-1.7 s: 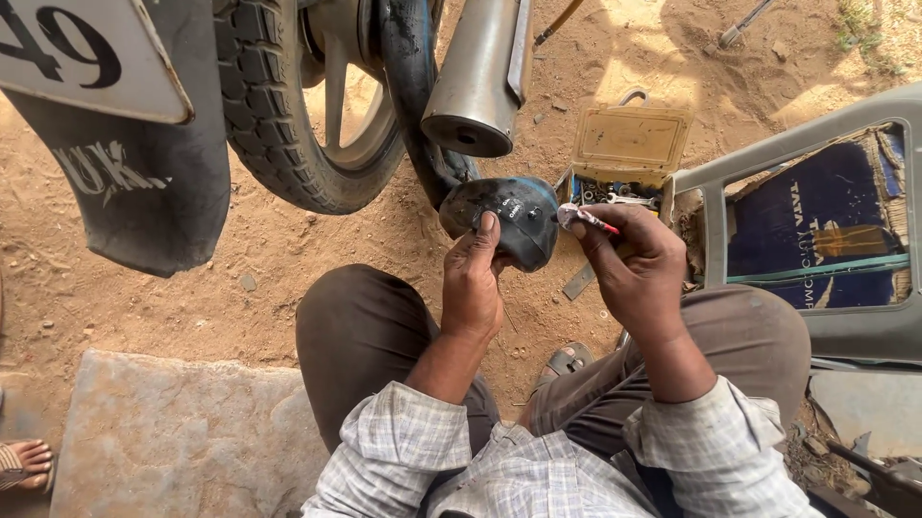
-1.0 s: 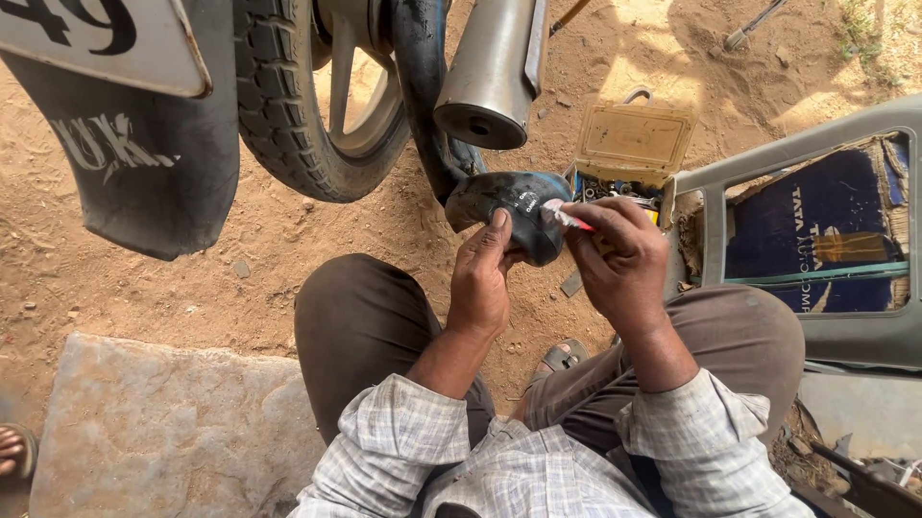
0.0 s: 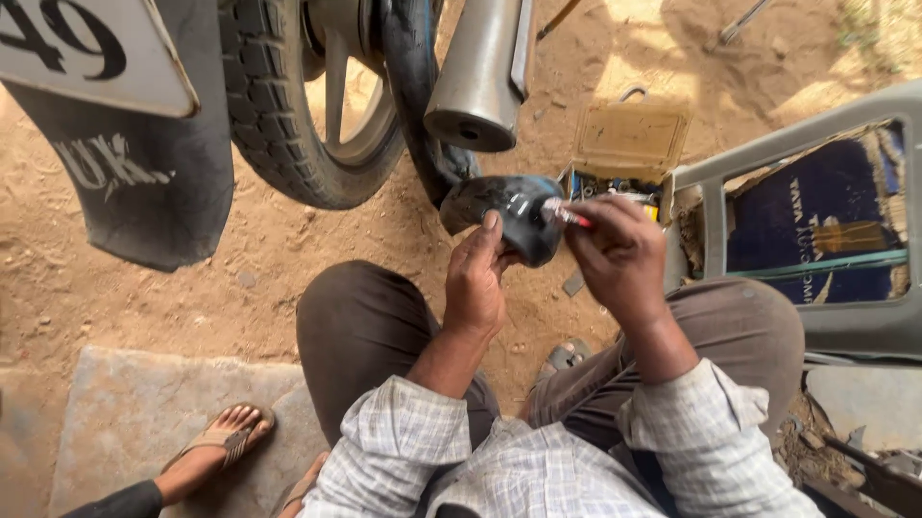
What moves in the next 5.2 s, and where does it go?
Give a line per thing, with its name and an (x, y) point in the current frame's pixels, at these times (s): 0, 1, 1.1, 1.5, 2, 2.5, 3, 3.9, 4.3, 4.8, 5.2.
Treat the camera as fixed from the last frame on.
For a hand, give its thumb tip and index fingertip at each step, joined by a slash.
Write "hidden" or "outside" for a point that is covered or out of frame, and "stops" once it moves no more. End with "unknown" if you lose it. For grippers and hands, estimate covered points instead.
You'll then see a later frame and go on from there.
small red and silver glue tube: (569, 216) (585, 187) (590, 193) (592, 178) (563, 218) (566, 213) (571, 221) (548, 228) (572, 214) (576, 215) (567, 224)
left hand: (485, 218)/(521, 220) (516, 200)/(543, 205) (513, 199)/(539, 207) (515, 199)/(540, 209) (485, 218)/(517, 224) (496, 218)/(530, 226) (495, 218)/(526, 224) (489, 220)/(524, 224) (486, 218)/(518, 215) stops
right hand: (563, 226)/(564, 207) (573, 207)/(576, 202) (573, 213)/(574, 210) (583, 214)/(583, 207) (560, 228)/(560, 212) (565, 227)/(567, 208) (570, 230)/(572, 215) (560, 234)/(560, 217) (570, 226)/(571, 209) (576, 228)/(577, 211) (575, 233)/(573, 219)

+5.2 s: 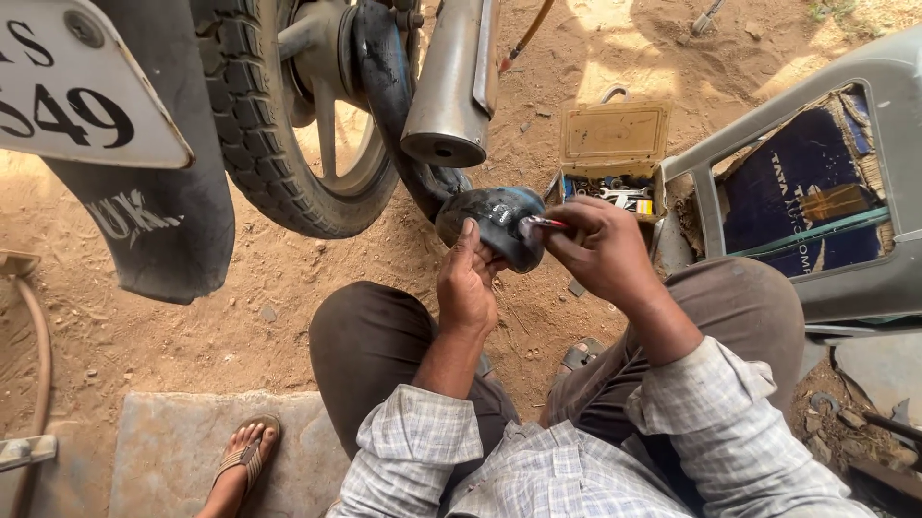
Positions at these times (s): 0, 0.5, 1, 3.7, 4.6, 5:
small red and silver glue tube: (545, 222) (601, 189) (624, 151) (572, 186) stops
left hand: (463, 225)/(493, 223) (453, 224)/(479, 214) (445, 221)/(456, 209) (453, 227)/(476, 214) (443, 206)/(474, 199) (446, 202)/(471, 187)
right hand: (550, 229)/(546, 216) (601, 198)/(596, 195) (641, 133)/(648, 134) (649, 470)/outside outside outside

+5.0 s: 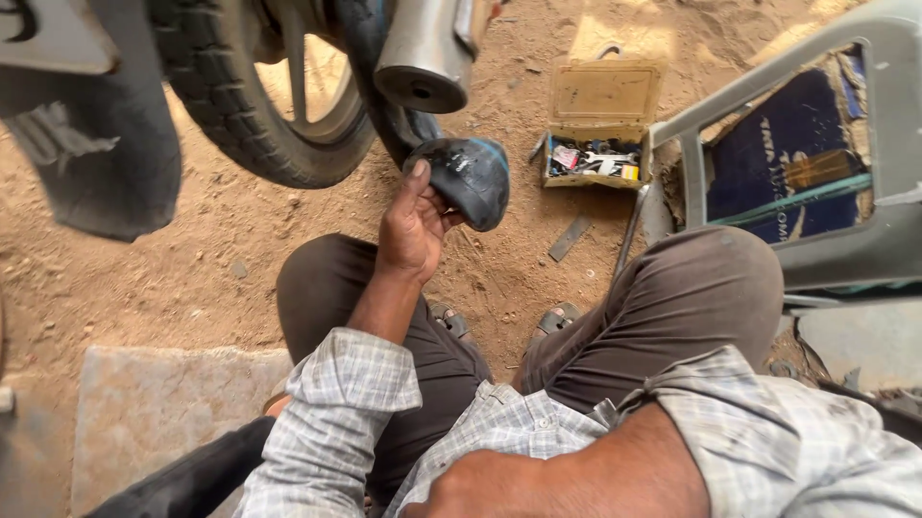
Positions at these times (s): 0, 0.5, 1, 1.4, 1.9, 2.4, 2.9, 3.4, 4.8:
black rubber inner tube with blue stripe: (462, 176) (478, 162) (492, 143) (494, 145) (485, 137) (459, 165) (452, 171) (453, 170) (444, 167)
small round black and blue repair patch: hidden hidden hidden hidden hidden (555, 154) (529, 219) (515, 229) (526, 217)
left hand: (416, 166)/(445, 153) (430, 167)/(464, 162) (457, 169)/(476, 181) (465, 173)/(480, 174) (469, 169)/(489, 163) (490, 212)/(483, 201) (496, 226)/(488, 195) (500, 231)/(487, 197) (494, 225)/(471, 191)
right hand: outside (601, 105)/(588, 112) (612, 132)/(611, 132) (586, 134)/(595, 133) (594, 119)/(595, 118) (563, 156)/(553, 142) (542, 207)/(526, 203) (526, 218)/(508, 209) (540, 221)/(524, 202)

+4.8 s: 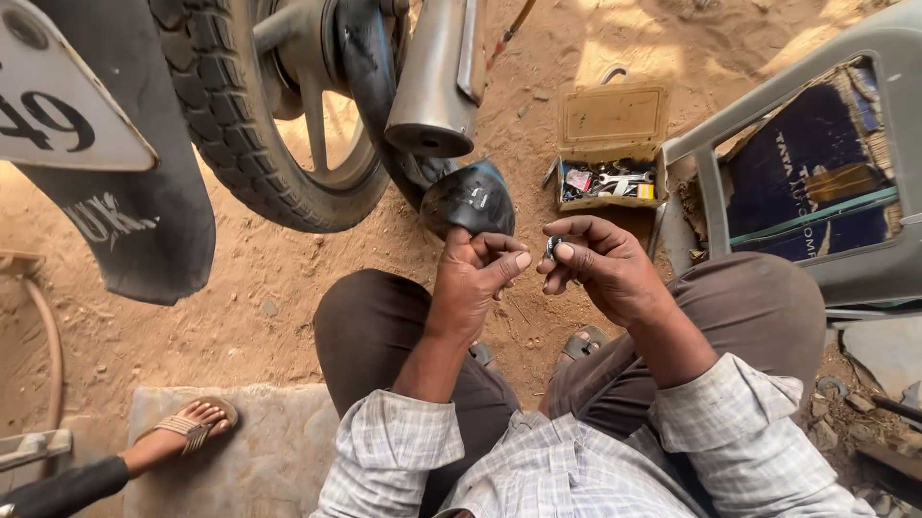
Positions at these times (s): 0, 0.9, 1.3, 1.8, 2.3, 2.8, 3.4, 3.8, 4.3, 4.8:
small round black and blue repair patch: (553, 248) (541, 251) (538, 254) (533, 256) (525, 261) (518, 256) (517, 258) (522, 259) (525, 256) (516, 252)
left hand: (522, 257)/(496, 222) (525, 256)/(501, 231) (527, 261)/(505, 221) (522, 263)/(504, 222) (519, 266)/(503, 216) (515, 261)/(495, 218) (521, 265)/(502, 246) (522, 267)/(503, 251) (513, 266)/(499, 234) (500, 266)/(487, 220)
right hand: (568, 251)/(551, 232) (559, 243)/(541, 235) (553, 244)/(539, 239) (547, 250)/(538, 239) (540, 256)/(535, 251) (532, 266)/(525, 259) (528, 267)/(527, 267) (530, 266)/(534, 266) (566, 246)/(563, 249) (582, 243)/(573, 227)

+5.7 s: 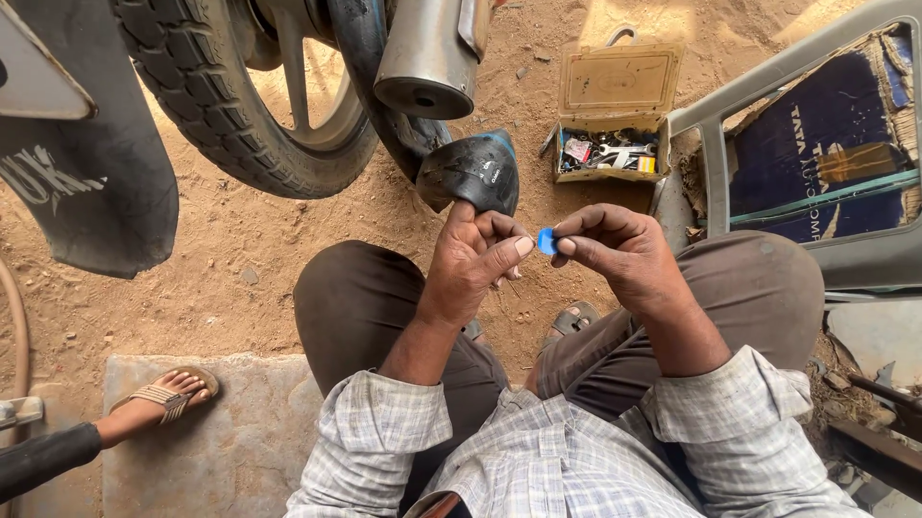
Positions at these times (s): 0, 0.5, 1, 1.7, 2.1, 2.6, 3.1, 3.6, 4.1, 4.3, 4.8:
small round black and blue repair patch: (547, 242) (541, 248) (531, 238) (537, 240) (539, 239) (540, 239) (534, 241) (526, 236) (523, 235) stops
small blue scrap of backing film: hidden hidden hidden hidden hidden hidden hidden hidden (560, 229) (509, 362) (509, 362)
left hand: (522, 243)/(505, 190) (526, 246)/(502, 185) (521, 235)/(497, 196) (522, 237)/(498, 212) (524, 235)/(499, 212) (528, 240)/(509, 211) (523, 240)/(507, 204) (515, 234)/(497, 198) (512, 236)/(493, 203) (512, 235)/(492, 196) (513, 234)/(491, 192)
right hand: (567, 245)/(559, 232) (567, 242)/(560, 222) (554, 243)/(540, 237) (557, 240)/(548, 236) (556, 242)/(547, 231) (552, 239)/(550, 233) (551, 239)/(546, 230) (534, 255)/(551, 248) (564, 244)/(563, 230) (563, 244)/(558, 226) (527, 254)/(519, 235)

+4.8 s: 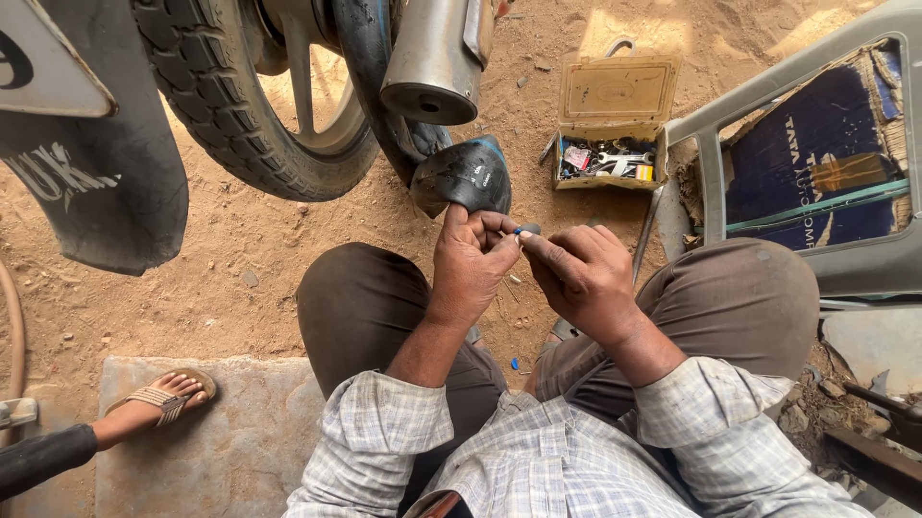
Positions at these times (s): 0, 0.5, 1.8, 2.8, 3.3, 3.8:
black rubber inner tube with blue stripe: (462, 177) (467, 189) (461, 232) (485, 240) (457, 248) (455, 240)
small round black and blue repair patch: (527, 230) (538, 229) (533, 177) (549, 160) (656, 136) (807, 263)
left hand: (516, 237)/(495, 194) (502, 232)/(497, 213) (430, 239)/(441, 207) (465, 248)/(482, 215) (412, 263)/(424, 223) (415, 263)/(428, 216)
right hand: (530, 256)/(523, 237) (547, 242)/(552, 229) (547, 181)/(552, 166) (560, 173)/(568, 167) (671, 144)/(673, 138) (816, 276)/(815, 272)

